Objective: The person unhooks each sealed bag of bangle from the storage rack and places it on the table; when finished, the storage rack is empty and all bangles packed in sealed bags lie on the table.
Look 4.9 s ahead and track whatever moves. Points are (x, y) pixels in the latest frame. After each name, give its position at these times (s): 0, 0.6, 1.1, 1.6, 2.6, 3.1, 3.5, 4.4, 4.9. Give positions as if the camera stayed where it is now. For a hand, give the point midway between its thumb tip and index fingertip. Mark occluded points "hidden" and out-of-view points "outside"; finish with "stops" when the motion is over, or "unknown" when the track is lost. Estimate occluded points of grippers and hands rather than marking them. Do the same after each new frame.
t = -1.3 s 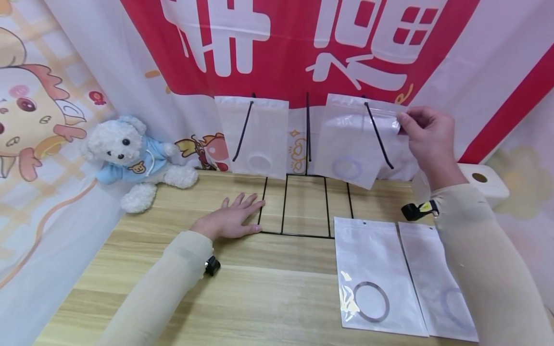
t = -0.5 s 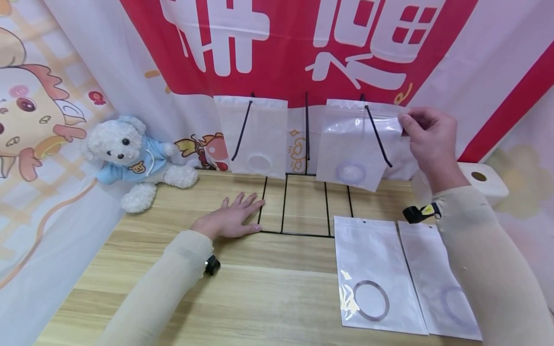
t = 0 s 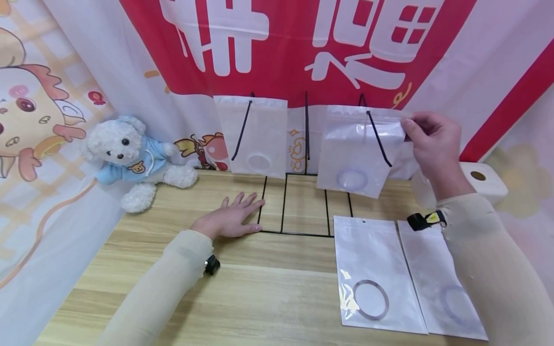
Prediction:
sealed bag with lavender bangle: (357, 150) (360, 157) (364, 164) (366, 173) (371, 188) (375, 198) (376, 203) (352, 223) (324, 250)
right hand: (399, 115) (403, 124) (407, 132) (412, 140) (422, 160) (431, 168) (435, 173) (404, 196) (376, 223)

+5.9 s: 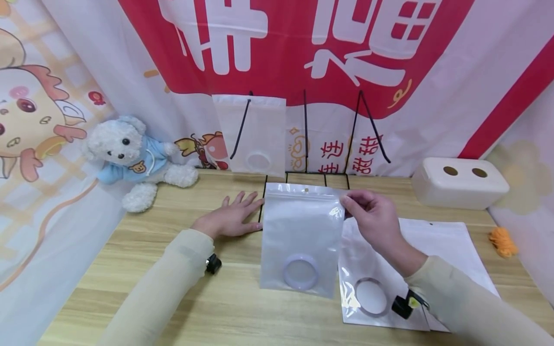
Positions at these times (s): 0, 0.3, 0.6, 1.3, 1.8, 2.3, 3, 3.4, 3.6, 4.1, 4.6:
sealed bag with lavender bangle: (302, 239) (301, 252) (301, 260) stops
right hand: (336, 199) (329, 207) (326, 214) (326, 217) (327, 217) (331, 210) (347, 194) stops

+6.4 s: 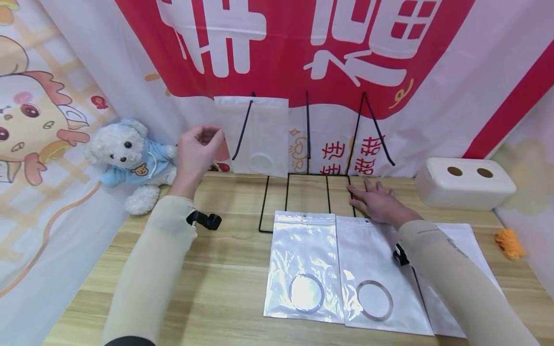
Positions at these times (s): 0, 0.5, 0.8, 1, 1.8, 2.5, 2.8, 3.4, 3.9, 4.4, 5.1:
sealed bag with white bangle: (255, 136) (255, 136) (255, 136) (256, 137) (253, 137) (252, 138) (253, 141) (252, 146) (250, 152) (248, 160) (247, 173)
left hand: (219, 130) (214, 112) (217, 110) (217, 112) (218, 108) (216, 111) (214, 111) (214, 115) (210, 120) (206, 126) (202, 138)

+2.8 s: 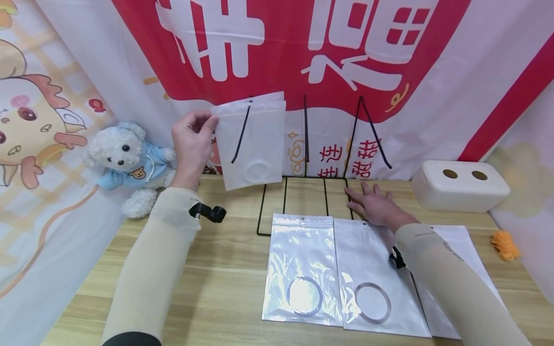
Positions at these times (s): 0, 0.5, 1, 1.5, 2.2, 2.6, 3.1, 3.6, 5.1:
sealed bag with white bangle: (251, 144) (250, 148) (248, 155) (246, 163) (246, 176) (244, 184) (242, 192) (240, 200) (219, 240)
left hand: (213, 114) (212, 118) (209, 123) (205, 129) (201, 141) (199, 147) (196, 154) (191, 161) (184, 196)

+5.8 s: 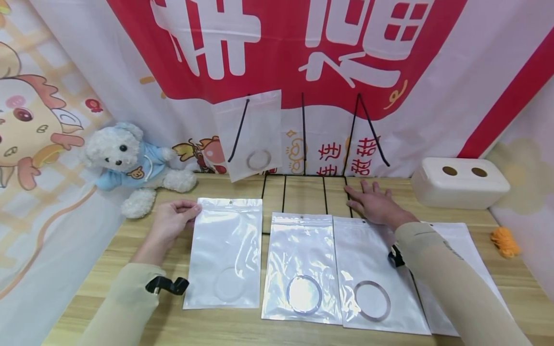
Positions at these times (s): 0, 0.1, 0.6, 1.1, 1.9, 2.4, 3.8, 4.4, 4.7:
sealed bag with white bangle: (226, 252) (227, 253) (230, 260) stops
left hand: (198, 206) (201, 207) (210, 215) (211, 216) (211, 216) (212, 215) (197, 163) (206, 125) (208, 115)

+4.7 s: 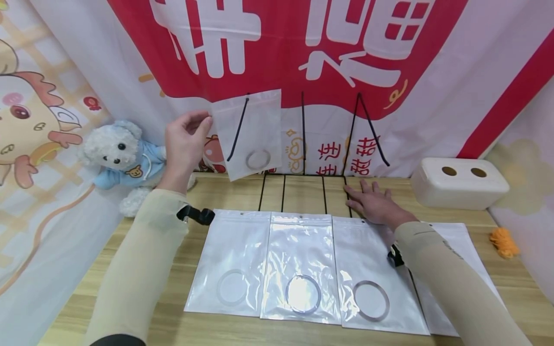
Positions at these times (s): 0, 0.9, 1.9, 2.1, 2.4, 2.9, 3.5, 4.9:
sealed bag with brown bangle: (250, 135) (250, 136) (249, 145) (248, 148) (248, 151) (246, 158) (243, 169) (238, 191)
left hand: (207, 114) (213, 109) (209, 112) (207, 113) (206, 115) (204, 121) (200, 129) (190, 151)

